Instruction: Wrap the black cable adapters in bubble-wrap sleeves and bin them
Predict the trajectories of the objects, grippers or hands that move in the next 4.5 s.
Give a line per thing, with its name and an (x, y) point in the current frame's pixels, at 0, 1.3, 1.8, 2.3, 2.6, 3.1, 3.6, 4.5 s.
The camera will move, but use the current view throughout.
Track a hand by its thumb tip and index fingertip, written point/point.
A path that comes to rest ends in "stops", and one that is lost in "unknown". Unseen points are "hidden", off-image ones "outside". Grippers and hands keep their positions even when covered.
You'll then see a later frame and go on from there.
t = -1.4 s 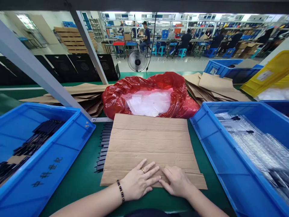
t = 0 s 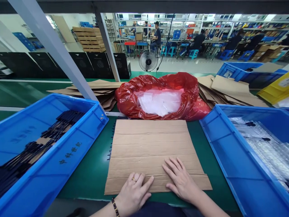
brown cardboard sheet: (154, 152) (147, 156) (152, 155) (151, 161) (186, 137) (163, 171) (154, 163) (143, 159)
left hand: (148, 191)/(153, 178) (130, 204)/(131, 179) (126, 200)/(130, 184) (98, 199)/(117, 182) (73, 120)/(93, 113) (134, 114)/(129, 121) (147, 131)/(144, 132) (161, 131)/(157, 134)
right hand: (168, 184)/(162, 167) (187, 167)/(193, 151) (148, 201)/(145, 173) (197, 195)/(179, 183) outside/(246, 129) (177, 119)/(179, 126) (153, 131)/(153, 132) (182, 128)/(185, 133)

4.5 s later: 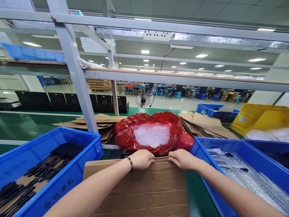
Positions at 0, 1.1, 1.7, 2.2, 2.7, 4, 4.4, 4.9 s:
brown cardboard sheet: (138, 193) (179, 176) (281, 200) (273, 201) (284, 208) (258, 199) (258, 197) (261, 197)
left hand: (153, 161)/(150, 164) (133, 131)/(131, 135) (162, 160)/(163, 155) (199, 182)/(203, 171) (240, 185)/(232, 163) (231, 177)/(223, 169) (229, 177)/(221, 168) (223, 178)/(221, 171)
right hand: (170, 157)/(173, 162) (208, 149)/(209, 154) outside outside outside (229, 151)/(235, 151) (225, 154)/(237, 155) outside/(288, 212)

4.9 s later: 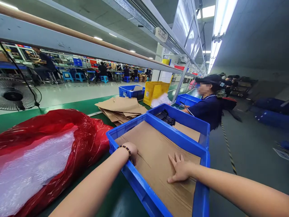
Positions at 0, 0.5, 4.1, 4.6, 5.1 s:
left hand: (135, 169)/(136, 158) (138, 161)/(135, 155) unknown
right hand: (168, 185)/(169, 154) (143, 159)/(145, 144) (135, 143)/(138, 134) (151, 151)/(158, 139) (164, 178)/(163, 169)

